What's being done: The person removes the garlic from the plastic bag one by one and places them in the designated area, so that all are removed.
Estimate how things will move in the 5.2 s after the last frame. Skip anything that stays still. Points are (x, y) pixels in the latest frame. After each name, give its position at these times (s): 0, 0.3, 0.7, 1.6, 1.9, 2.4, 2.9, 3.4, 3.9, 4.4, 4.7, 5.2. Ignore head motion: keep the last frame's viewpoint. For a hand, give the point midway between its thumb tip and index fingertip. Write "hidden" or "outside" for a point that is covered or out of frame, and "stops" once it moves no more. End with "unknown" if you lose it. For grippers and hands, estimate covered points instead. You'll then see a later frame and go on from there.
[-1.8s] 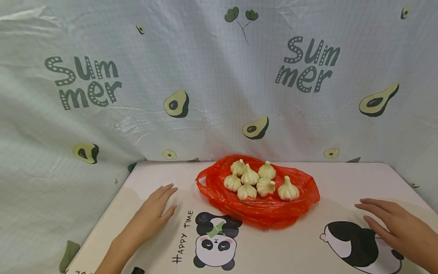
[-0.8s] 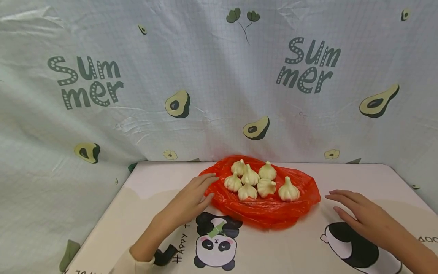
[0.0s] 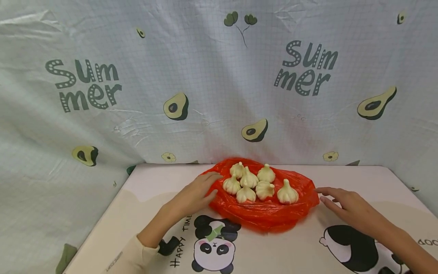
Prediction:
white garlic bulb: (231, 186) (231, 186) (231, 186) (231, 186) (231, 186) (231, 186) (232, 186) (232, 184) (235, 178) (237, 172) (234, 171) (231, 172)
left hand: (217, 184) (218, 183) (222, 180) (234, 177) (236, 181) (234, 185) (234, 188) (235, 187) (239, 180) (242, 172) (240, 172) (238, 172)
right hand: (313, 197) (311, 190) (307, 185) (300, 190) stops

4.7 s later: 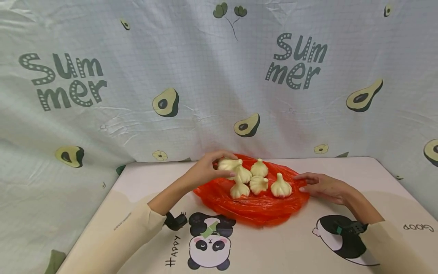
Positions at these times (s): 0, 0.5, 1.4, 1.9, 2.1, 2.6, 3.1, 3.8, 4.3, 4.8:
white garlic bulb: (228, 167) (224, 169) (208, 170) (195, 172) (191, 173) (182, 172) (172, 172) (162, 170) (166, 172) (170, 178)
left hand: (234, 168) (231, 168) (212, 168) (196, 170) (192, 171) (181, 170) (171, 170) (160, 167) (164, 169) (169, 174)

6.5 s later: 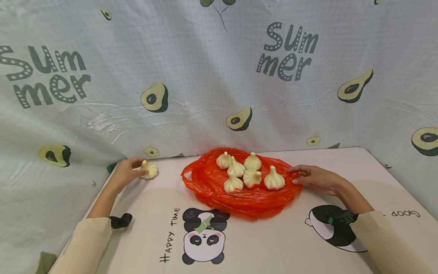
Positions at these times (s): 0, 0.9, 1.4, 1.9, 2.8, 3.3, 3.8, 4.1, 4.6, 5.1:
left hand: (145, 166) (162, 157) (183, 164) (201, 171) (220, 170) (216, 157) (213, 149) (214, 148) (220, 152) (225, 157)

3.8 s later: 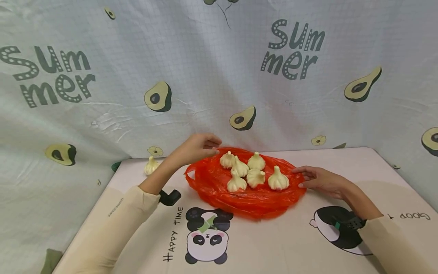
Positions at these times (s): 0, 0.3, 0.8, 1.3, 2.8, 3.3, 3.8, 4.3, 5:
white garlic bulb: (227, 160) (227, 160) (227, 160) (227, 160) (224, 157) (217, 165) (207, 168) (196, 167) (179, 160)
left hand: (217, 149) (217, 147) (223, 152) (228, 157) (226, 159) (219, 166) (210, 170) (198, 168) (180, 160)

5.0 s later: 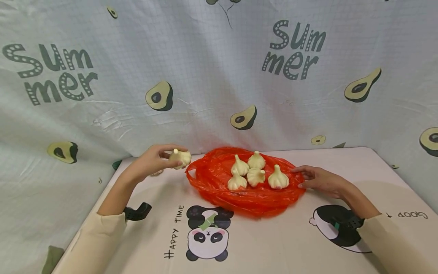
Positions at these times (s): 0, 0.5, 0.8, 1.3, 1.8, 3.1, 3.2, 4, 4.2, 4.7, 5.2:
white garlic bulb: (181, 158) (167, 160) stops
left hand: (182, 158) (168, 160) (163, 162) (165, 163) (167, 163) (163, 160) (161, 159) (163, 156) (170, 153) (198, 155) (222, 165)

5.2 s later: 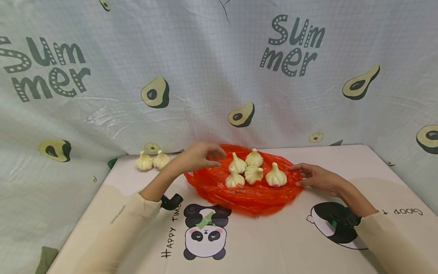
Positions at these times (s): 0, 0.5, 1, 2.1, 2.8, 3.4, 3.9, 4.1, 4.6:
white garlic bulb: (235, 180) (235, 180) (235, 181) (237, 178) (232, 175) (214, 181) (197, 184) (188, 184) (175, 186)
left hand: (219, 163) (233, 170) (237, 183) (242, 183) (237, 176) (219, 179) (201, 183) (193, 182) (179, 183)

